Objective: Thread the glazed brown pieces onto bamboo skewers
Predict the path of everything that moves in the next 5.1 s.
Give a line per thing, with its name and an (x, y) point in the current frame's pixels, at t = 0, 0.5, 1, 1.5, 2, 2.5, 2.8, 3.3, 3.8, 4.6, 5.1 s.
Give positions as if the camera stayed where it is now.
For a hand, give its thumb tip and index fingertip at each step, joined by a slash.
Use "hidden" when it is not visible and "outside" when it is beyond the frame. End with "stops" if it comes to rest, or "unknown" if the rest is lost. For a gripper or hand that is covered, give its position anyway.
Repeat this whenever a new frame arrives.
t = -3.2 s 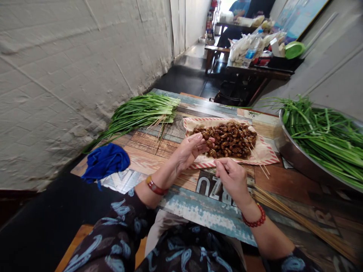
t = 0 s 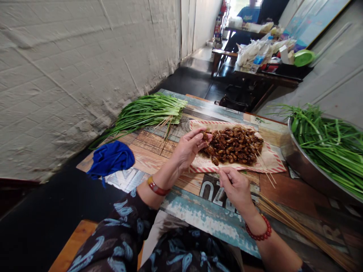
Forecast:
left hand: (205, 136)/(206, 130) (205, 135)/(208, 133) (205, 136)/(207, 134) (204, 136)/(207, 134) (205, 135)/(208, 131) (205, 134)/(210, 135) (204, 133)/(207, 134) (207, 134)/(209, 135) (218, 146)/(222, 148) (218, 147)/(220, 147) (205, 133)/(211, 133)

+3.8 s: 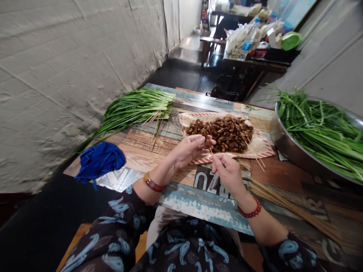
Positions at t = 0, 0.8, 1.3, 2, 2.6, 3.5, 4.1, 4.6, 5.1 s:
bamboo skewer with glazed brown pieces: (211, 152) (209, 151) (206, 151) (206, 150) (206, 151) (211, 153) (208, 151) (250, 141) (253, 137)
left hand: (206, 137)/(211, 139) (206, 138)/(209, 138) (193, 125)/(199, 125) (189, 122)/(197, 124) (189, 123)/(192, 126) (208, 140)/(208, 141) (201, 130)/(205, 132) (199, 128)/(202, 129) (199, 129)/(202, 131)
right hand: (214, 157)/(210, 162) (213, 159)/(211, 166) (211, 161)/(210, 168) (211, 161)/(210, 168) (211, 161)/(210, 169) (214, 159)/(211, 166) (212, 159)/(209, 165) (256, 147)/(250, 151) (258, 142)/(256, 145)

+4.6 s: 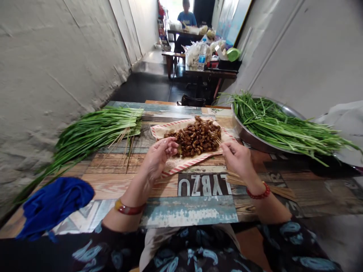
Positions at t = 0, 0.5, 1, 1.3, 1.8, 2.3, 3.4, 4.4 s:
bamboo skewer with glazed brown pieces: (217, 141) (221, 137) (221, 141) (217, 142) (224, 137) hidden hidden hidden
left hand: (171, 140)/(174, 140) (170, 141)/(174, 142) (169, 141)/(174, 141) (167, 140)/(172, 140) (168, 140)/(172, 140) (166, 137)/(170, 138) (224, 169)/(224, 170) (233, 180)/(230, 179)
right hand: (222, 146)/(220, 150) (226, 140)/(225, 143) (224, 145)/(226, 148) (221, 146)/(224, 150) (229, 142)/(231, 144) (243, 172)/(241, 170) (239, 176)/(235, 177) (236, 182)/(234, 177)

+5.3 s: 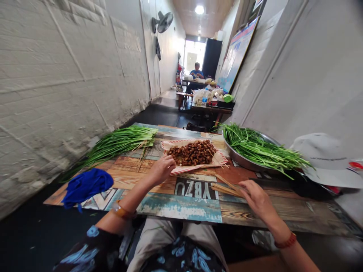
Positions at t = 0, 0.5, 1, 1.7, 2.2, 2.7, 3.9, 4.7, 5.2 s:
bamboo skewer: hidden (205, 180) (204, 163) (199, 165) (198, 164) (193, 170) stops
glazed brown piece: hidden hidden hidden (179, 161) (180, 153) (182, 155) stops
left hand: (176, 164)/(174, 170) (180, 174)/(178, 180) (177, 157)/(180, 159) (178, 161)/(179, 162) (181, 154)/(179, 152) (183, 156)/(183, 153) stops
right hand: (243, 189)/(240, 185) (192, 184)/(187, 179) (200, 156)/(198, 155) (197, 160)/(194, 161) (195, 161)/(193, 162) (189, 168)/(186, 168) stops

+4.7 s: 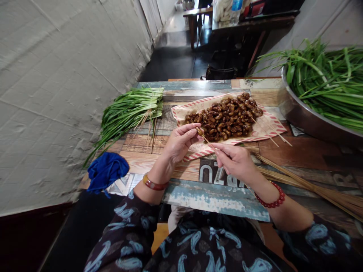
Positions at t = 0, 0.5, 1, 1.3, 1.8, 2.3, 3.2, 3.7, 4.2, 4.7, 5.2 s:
glazed brown piece: (200, 131) (202, 133) (204, 135) (203, 135) (205, 137) (204, 136) (202, 137) (206, 139) (193, 131) (211, 136) (210, 138)
left hand: (198, 132)/(201, 126) (201, 134)/(202, 127) (202, 135)/(204, 125) (201, 135)/(205, 129) (204, 138)/(207, 131) (204, 137)/(206, 131) (203, 136)/(204, 132) (206, 137)/(209, 134) (192, 129)/(194, 126) (192, 126)/(195, 121) (192, 137)/(190, 135)
right hand: (216, 151)/(207, 147) (216, 151)/(207, 147) (216, 150)/(209, 150) (216, 151)/(209, 149) (215, 150)/(210, 151) (214, 150)/(211, 152) (213, 149)/(209, 153) (212, 148)/(209, 151) (211, 152)/(210, 155) (217, 147)/(213, 147) (217, 148)/(214, 150)

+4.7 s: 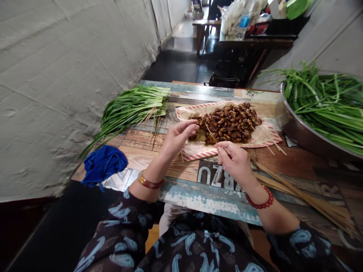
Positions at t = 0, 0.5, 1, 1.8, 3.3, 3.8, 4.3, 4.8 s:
bamboo skewer: (222, 150) (221, 150) (221, 150) (216, 152) stops
glazed brown piece: (214, 138) (212, 140) (212, 139) (208, 143) stops
glazed brown piece: hidden (193, 133) (195, 127) (196, 127) (192, 128) (194, 127) (193, 127) (197, 130)
left hand: (197, 127)/(200, 122) (194, 138)/(192, 136) (196, 131)/(197, 126) (195, 132)/(197, 125) (192, 128)/(191, 125) (194, 129)/(192, 125) (194, 128)/(192, 124) (198, 131)/(195, 126)
right hand: (219, 149)/(214, 149) (219, 150)/(215, 152) (218, 150)/(214, 152) (215, 153)/(211, 154) stops

